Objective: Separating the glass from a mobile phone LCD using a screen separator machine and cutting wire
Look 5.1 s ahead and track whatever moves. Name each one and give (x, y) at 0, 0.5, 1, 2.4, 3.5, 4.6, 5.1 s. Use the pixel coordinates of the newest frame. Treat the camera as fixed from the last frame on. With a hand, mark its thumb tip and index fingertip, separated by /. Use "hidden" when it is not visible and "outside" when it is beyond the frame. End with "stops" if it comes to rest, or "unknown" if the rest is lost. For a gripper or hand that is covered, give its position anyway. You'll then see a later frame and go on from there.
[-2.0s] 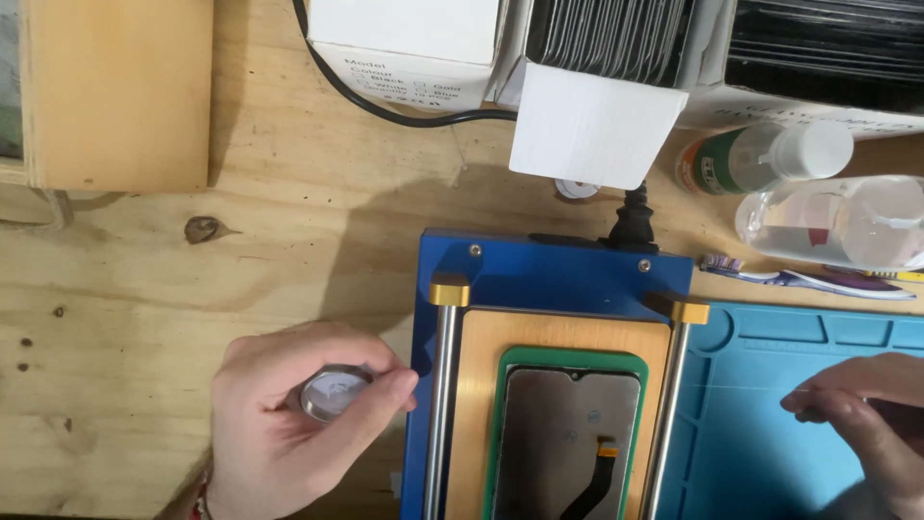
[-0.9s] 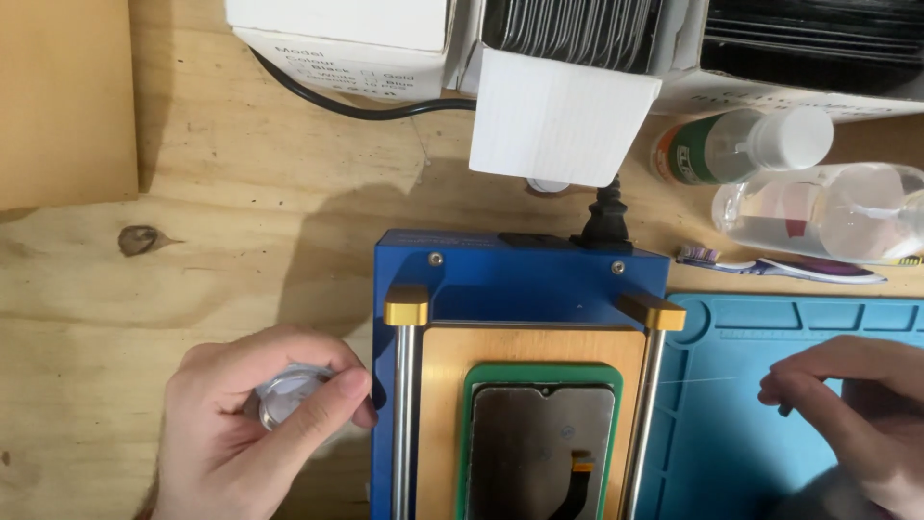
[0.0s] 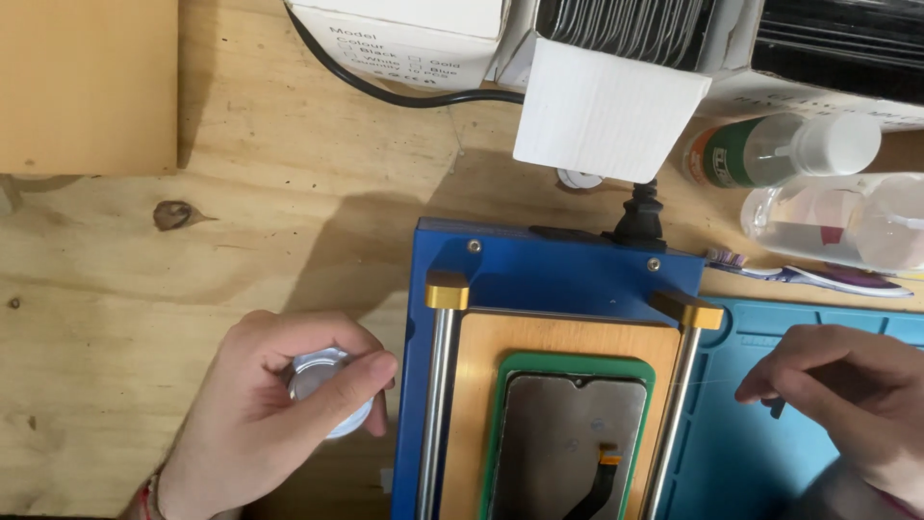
white spool of cutting wire: (329, 390) (313, 391) (314, 390) (324, 390) (307, 389) (311, 398) (290, 400)
small metal wire handle rod: (777, 406) (757, 408) (757, 399) (727, 395) (723, 400) (726, 404) (724, 407)
left hand: (396, 361)/(382, 407) (385, 363)/(368, 426) (377, 361)/(369, 422) (374, 358)/(373, 398) (349, 354)/(351, 395) (352, 361)/(352, 404) (323, 357)/(329, 397)
right hand: (777, 367)/(763, 382) (743, 373)/(738, 385) (741, 358)/(737, 374) (712, 356)/(707, 365) (704, 363)/(696, 369) (702, 360)/(695, 373) (705, 368)/(695, 376)

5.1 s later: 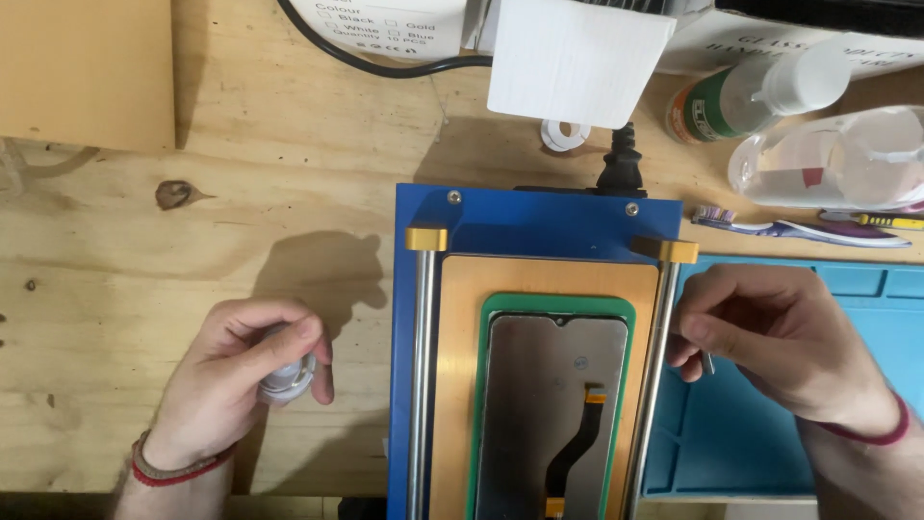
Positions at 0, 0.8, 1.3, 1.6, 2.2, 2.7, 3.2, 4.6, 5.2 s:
white spool of cutting wire: (284, 365) (329, 349) (318, 358) (296, 368) (272, 378) (307, 360) (334, 357) (291, 400) (289, 389)
small metal wire handle rod: (707, 360) (719, 374) (712, 370) (707, 363) (695, 365) (699, 374) (709, 380) (698, 369) (687, 368)
left hand: (314, 324)/(323, 364) (372, 318)/(368, 353) (353, 321)/(358, 361) (326, 330)/(336, 370) (297, 331)/(311, 370) (337, 317)/(345, 353) (375, 316)/(373, 355) (316, 357)/(330, 394) (313, 345)/(324, 379)
right hand: (687, 322)/(679, 332) (697, 333)/(692, 346) (694, 329)/(692, 337) (692, 325)/(681, 333) (683, 328)/(676, 336) (687, 340)/(677, 343) (695, 340)/(691, 354) (685, 331)/(676, 336) (680, 336)/(674, 342)

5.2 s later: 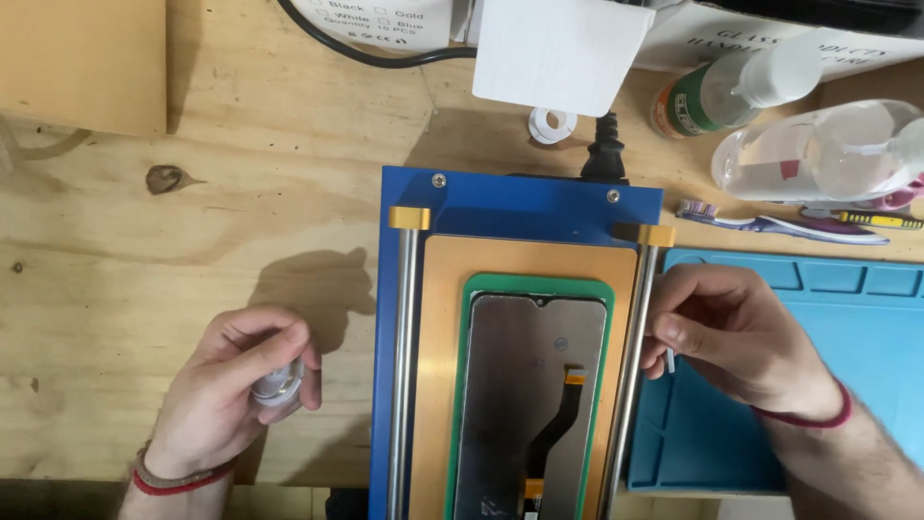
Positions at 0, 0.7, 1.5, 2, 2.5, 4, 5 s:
white spool of cutting wire: (276, 374) (311, 356) (320, 351) (299, 367) (274, 379) (306, 335) (300, 372)
small metal wire handle rod: (670, 358) (679, 372) (697, 366) (685, 359) (672, 357) (697, 392) (703, 368)
left hand: (301, 331)/(312, 366) (343, 315)/(344, 346) (357, 309)/(360, 350) (328, 325)/(335, 360) (299, 337)/(310, 368) (350, 345)/(353, 328) (324, 336)/(336, 355)
right hand: (663, 326)/(658, 334) (671, 337)/(666, 348) (693, 331)/(688, 340) (682, 326)/(675, 331) (666, 323)/(662, 328) (692, 353)/(686, 365) (702, 331)/(696, 339)

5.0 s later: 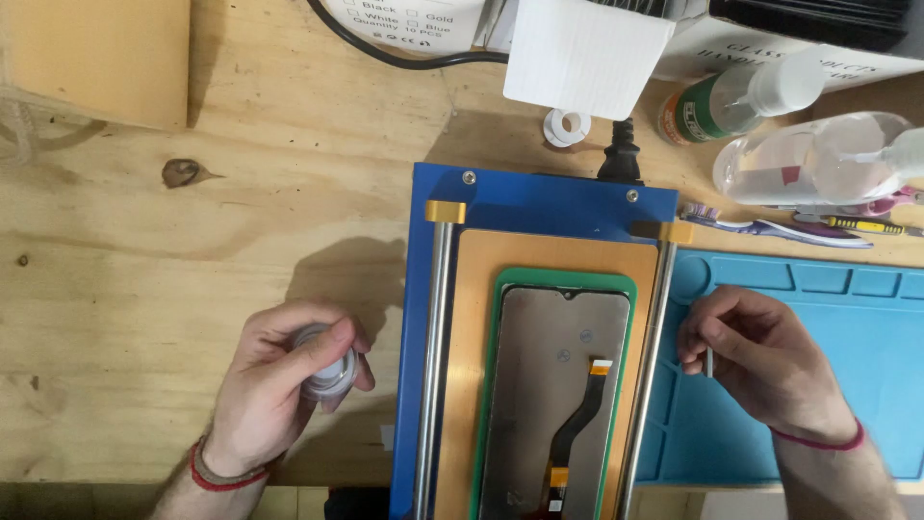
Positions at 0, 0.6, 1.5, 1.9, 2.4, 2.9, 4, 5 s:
white spool of cutting wire: (323, 364) (279, 393) (296, 357) (321, 347) (342, 340) (336, 346) (296, 393) (246, 411)
small metal wire handle rod: (709, 361) (693, 343) (683, 364) (689, 373) (702, 382) (714, 384) (699, 354) (688, 353)
left hand: (347, 328)/(358, 347) (299, 358)/(309, 369) (307, 329)/(317, 338) (337, 316)/(338, 322) (362, 336)/(370, 315) (362, 317)/(364, 330) (317, 360)/(324, 374) (257, 377)/(272, 383)
right hand: (707, 326)/(701, 334) (686, 309)/(679, 311) (679, 333)/(672, 340) (678, 335)/(675, 347) (691, 345)/(687, 350) (701, 345)/(696, 351) (686, 314)/(680, 322) (675, 317)/(672, 320)

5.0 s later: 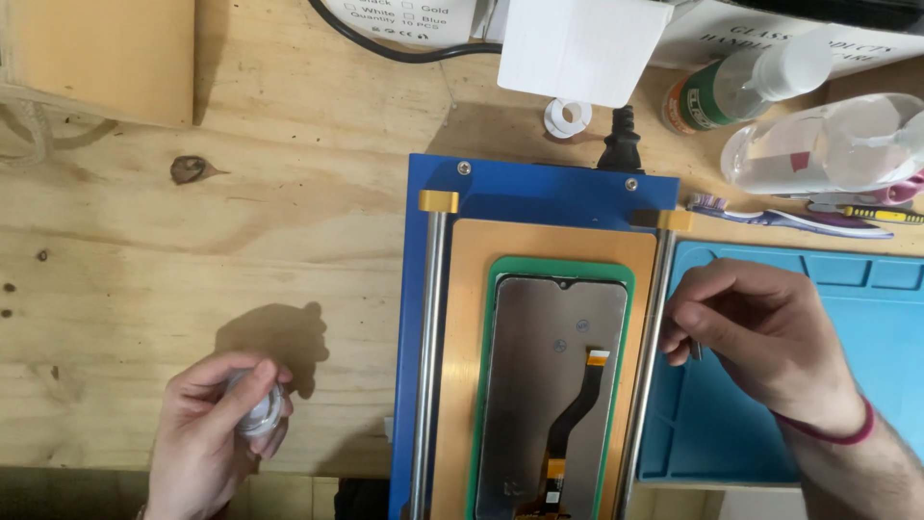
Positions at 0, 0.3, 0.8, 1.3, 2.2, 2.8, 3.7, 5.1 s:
white spool of cutting wire: (254, 403) (252, 390) (302, 364) (345, 367) (337, 364) (308, 379) (266, 406) (327, 350)
small metal wire handle rod: (694, 348) (683, 354) (695, 369) (706, 385) (724, 377) (708, 363) (691, 346) (693, 395)
left hand: (265, 371)/(280, 377) (223, 378)/(258, 364) (319, 371)/(301, 330) (361, 354)/(377, 352) (369, 331)/(374, 343) (338, 347)/(347, 353) (274, 375)/(291, 379) (348, 321)/(358, 328)
right hand: (681, 312)/(678, 314) (674, 323)/(668, 327) (688, 333)/(681, 344) (694, 349)/(689, 355) (722, 342)/(714, 349) (702, 327)/(696, 335) (680, 318)/(672, 316) (680, 357)/(675, 367)

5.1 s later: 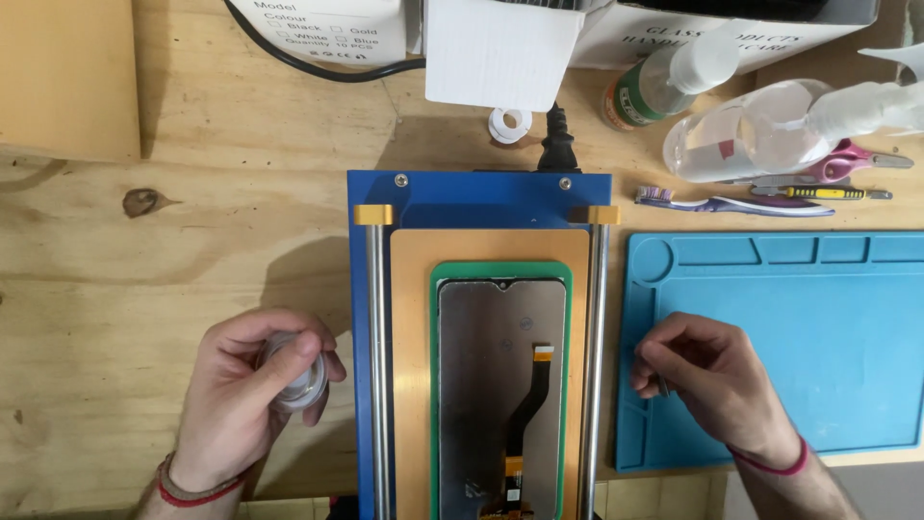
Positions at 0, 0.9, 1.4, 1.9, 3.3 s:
white spool of cutting wire: (293, 371) (305, 382) (286, 403) (254, 428) (293, 382)
small metal wire handle rod: (663, 384) (683, 380) (668, 359) (653, 346) (663, 390)
left hand: (312, 341)/(323, 347) (336, 347)/(343, 359) (311, 367)/(320, 375) (271, 393)/(283, 398) (316, 352)/(327, 361)
right hand: (647, 348)/(644, 359) (673, 341)/(666, 349) (653, 323)/(650, 334) (634, 312)/(632, 322) (638, 350)/(640, 364)

